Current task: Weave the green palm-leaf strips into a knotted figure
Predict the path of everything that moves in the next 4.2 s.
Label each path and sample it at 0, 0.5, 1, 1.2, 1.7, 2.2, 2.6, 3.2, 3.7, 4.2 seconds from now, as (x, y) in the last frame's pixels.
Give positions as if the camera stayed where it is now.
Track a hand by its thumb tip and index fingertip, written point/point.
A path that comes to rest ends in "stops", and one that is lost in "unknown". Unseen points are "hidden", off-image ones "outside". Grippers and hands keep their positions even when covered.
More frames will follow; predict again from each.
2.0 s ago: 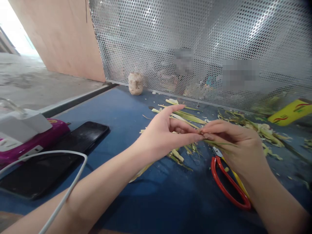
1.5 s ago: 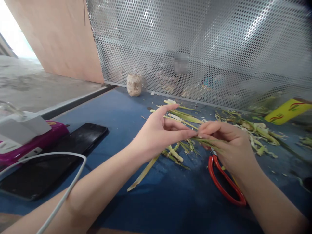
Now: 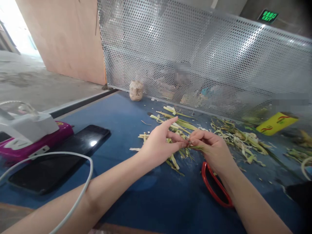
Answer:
green palm-leaf strip weaving: (188, 144) (190, 140) (189, 142) (189, 142) (197, 159) (206, 176) (198, 172) (191, 151) (186, 150) (187, 149)
left hand: (188, 144)/(178, 117) (188, 140)/(176, 114) (187, 138)/(173, 114) (186, 138)/(177, 109) (197, 156)/(209, 121) (204, 177)/(233, 140) (197, 167)/(216, 134) (187, 148)/(207, 121) (184, 146)/(184, 114) (188, 149)/(175, 114)
right hand: (190, 140)/(193, 143) (195, 131)/(188, 131) (190, 140)/(188, 140) (190, 139)/(188, 142) (194, 155)/(192, 158) (200, 175)/(199, 175) (194, 169)/(194, 169) (189, 149)/(189, 150) (186, 151)/(187, 150) (188, 150)/(189, 152)

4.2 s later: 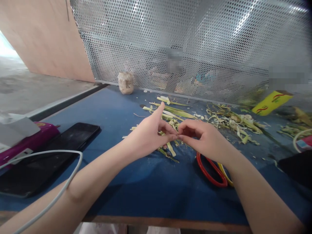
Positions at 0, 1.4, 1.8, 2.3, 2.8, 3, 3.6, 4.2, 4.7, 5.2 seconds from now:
green palm-leaf strip weaving: (177, 136) (181, 143) (180, 143) (180, 139) (178, 134) (177, 133) (181, 150) (178, 137) (179, 127) (177, 131)
left hand: (178, 137)/(164, 103) (179, 141)/(171, 107) (178, 143)/(171, 106) (178, 145)/(177, 105) (174, 135)/(171, 101) (174, 134)/(171, 102) (170, 144)/(182, 118) (170, 135)/(183, 111) (173, 126)/(177, 97) (172, 128)/(176, 98)
right hand: (179, 138)/(180, 139) (181, 143)/(183, 143) (181, 144)/(182, 143) (180, 140)/(182, 140) (181, 130)/(179, 131) (181, 131)/(179, 130) (173, 150)/(182, 149) (178, 134)/(183, 138) (189, 121)/(177, 121) (180, 132)/(179, 128)

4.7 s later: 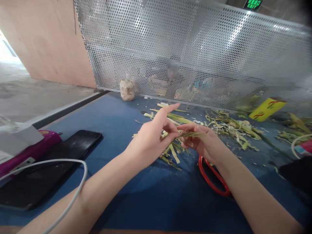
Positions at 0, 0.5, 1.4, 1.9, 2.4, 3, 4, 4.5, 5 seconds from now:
green palm-leaf strip weaving: (182, 135) (180, 138) (186, 145) (192, 157) (186, 147) (180, 153) (182, 150) (182, 151) (180, 145)
left hand: (177, 134)/(179, 107) (175, 136)/(178, 107) (179, 145)/(201, 123) (183, 151)/(213, 135) (181, 142)/(192, 111) (181, 148)/(175, 118) (183, 148)/(169, 116) (182, 151)/(172, 119) (182, 145)/(165, 112)
right hand: (191, 129)/(179, 128) (182, 140)/(182, 136) (184, 141)/(185, 143) (186, 152)/(186, 151) (185, 145)/(183, 144) (177, 154)/(178, 152) (180, 150)/(178, 145) (181, 152)/(182, 149) (180, 144)/(180, 140)

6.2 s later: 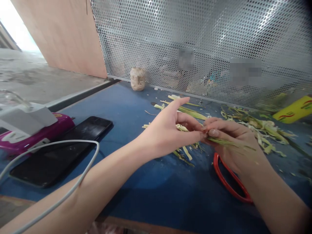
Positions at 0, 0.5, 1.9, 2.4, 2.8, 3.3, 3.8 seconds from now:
green palm-leaf strip weaving: (206, 136) (213, 142) (213, 149) (219, 150) (215, 147) (206, 142) (200, 138)
left hand: (207, 136)/(190, 99) (211, 141)/(195, 107) (213, 153)/(218, 136) (223, 156)/(200, 113) (219, 153)/(207, 139) (210, 142)/(180, 101) (199, 137)/(172, 95)
right hand: (209, 133)/(210, 131) (212, 139)/(216, 138) (224, 150)/(220, 147) (223, 148)/(217, 146) (229, 146)/(215, 147) (210, 139)/(206, 142) (207, 136)/(203, 130)

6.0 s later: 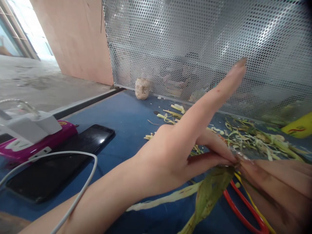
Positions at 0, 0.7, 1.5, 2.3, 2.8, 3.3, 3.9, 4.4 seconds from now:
green palm-leaf strip weaving: (230, 170) (223, 167) (223, 162) (205, 144) (199, 150) (192, 151) (198, 143) (191, 138)

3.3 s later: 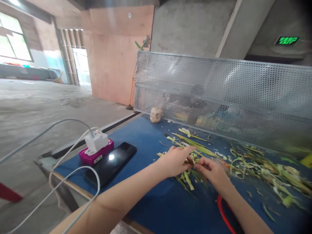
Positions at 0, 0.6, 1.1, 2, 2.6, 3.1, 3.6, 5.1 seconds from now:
green palm-leaf strip weaving: (193, 166) (197, 161) (192, 156) (195, 153) (193, 156) (195, 155) (197, 156) (194, 156)
left hand: (190, 166)/(198, 149) (197, 165)/(195, 145) (189, 157)/(188, 138) (194, 151)/(185, 132) (192, 152)/(188, 137) (192, 149)/(186, 137) (192, 152)/(185, 133) (188, 154)/(193, 137)
right hand: (194, 163)/(199, 170) (199, 153)/(197, 161) (193, 156)/(188, 156) (197, 154)/(192, 152) (194, 155)/(189, 157) (195, 156)/(194, 160) (197, 153)/(194, 159) (191, 152)/(192, 158)

